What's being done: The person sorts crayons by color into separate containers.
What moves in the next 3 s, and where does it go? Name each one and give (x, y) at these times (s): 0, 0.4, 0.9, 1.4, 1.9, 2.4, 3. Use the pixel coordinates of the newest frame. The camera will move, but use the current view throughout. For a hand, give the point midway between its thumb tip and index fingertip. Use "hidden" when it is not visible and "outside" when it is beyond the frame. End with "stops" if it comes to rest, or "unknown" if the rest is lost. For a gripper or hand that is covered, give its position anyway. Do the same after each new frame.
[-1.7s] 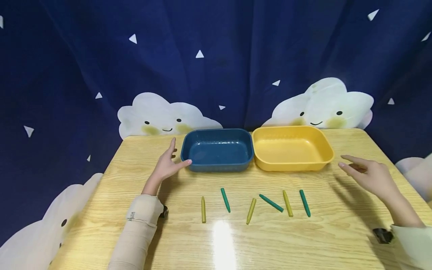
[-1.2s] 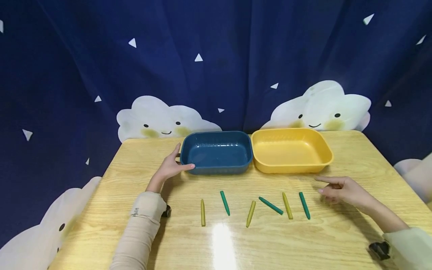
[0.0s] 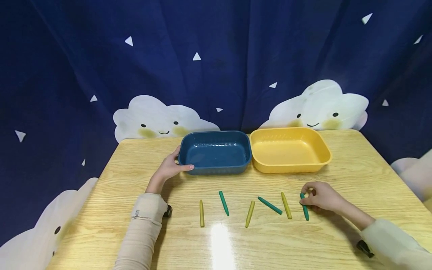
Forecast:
green crayon: (305, 207) (306, 202) (305, 189) (302, 171) (293, 148) (278, 134) (257, 124)
right hand: (301, 199) (305, 191) (305, 178) (302, 161) (293, 138) (278, 127) (258, 118)

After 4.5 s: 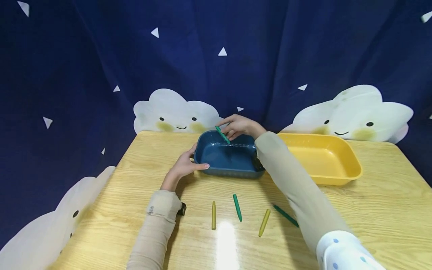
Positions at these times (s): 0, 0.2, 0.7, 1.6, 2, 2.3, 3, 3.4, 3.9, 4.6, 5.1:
green crayon: (223, 135) (222, 143) (216, 158) stops
green crayon: (286, 216) (286, 216) (286, 216) (286, 216) (286, 216) (286, 216) (286, 216) (286, 216) (286, 216) (285, 212) (286, 200)
right hand: (220, 129) (217, 138) (220, 135) (244, 145) (265, 159) (280, 169) (298, 190) (299, 205) (298, 218) (301, 219) (301, 207)

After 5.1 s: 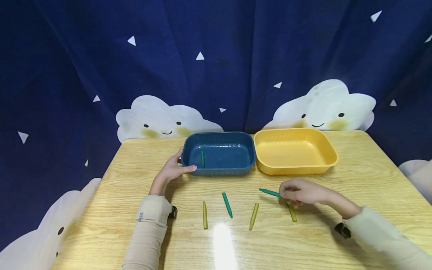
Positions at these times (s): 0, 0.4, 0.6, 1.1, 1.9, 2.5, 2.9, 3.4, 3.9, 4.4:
green crayon: (271, 193) (270, 183) (268, 176) (266, 164) (252, 144) (241, 136) (239, 131) (234, 125) (225, 125) (214, 123)
right hand: (284, 197) (283, 187) (282, 180) (278, 166) (260, 141) (252, 130) (248, 124) (243, 118) (233, 117) (222, 114)

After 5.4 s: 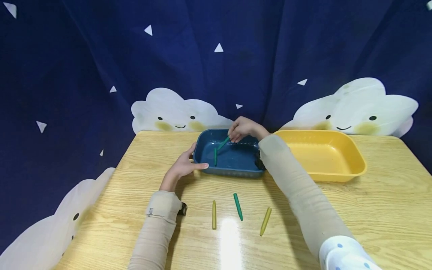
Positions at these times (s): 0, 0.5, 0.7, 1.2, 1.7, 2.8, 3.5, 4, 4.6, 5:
green crayon: (223, 143) (232, 151) stops
green crayon: (238, 206) (238, 206) (238, 206) (238, 206) (238, 206) (238, 206) (238, 206) (240, 207) (238, 201) (238, 166)
right hand: (231, 136) (234, 134) (234, 130) (236, 132) (239, 145) (239, 186) (236, 203) (242, 204) (247, 201) (247, 168)

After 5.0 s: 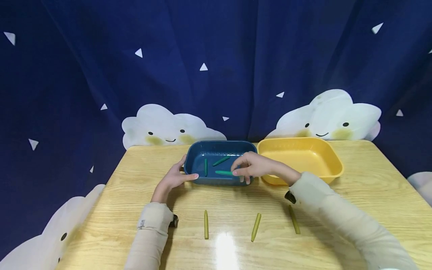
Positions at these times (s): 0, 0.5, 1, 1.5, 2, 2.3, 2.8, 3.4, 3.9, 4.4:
green crayon: (226, 173) (223, 154) (220, 143) (212, 140) (205, 141) (205, 146) (208, 153) (206, 157) (206, 162) (206, 162)
right hand: (234, 174) (232, 155) (228, 144) (221, 141) (213, 141) (212, 144) (211, 149) (215, 153) (210, 147) (212, 143)

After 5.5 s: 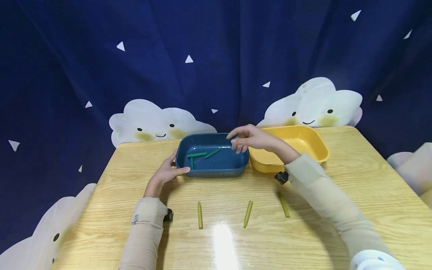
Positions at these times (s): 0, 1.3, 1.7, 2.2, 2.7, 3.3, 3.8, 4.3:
left hand: (185, 158) (174, 154) (171, 155) (178, 163) (193, 177) (204, 203) (202, 209) (202, 207)
right hand: (232, 140) (307, 142) (323, 144) (323, 145) stops

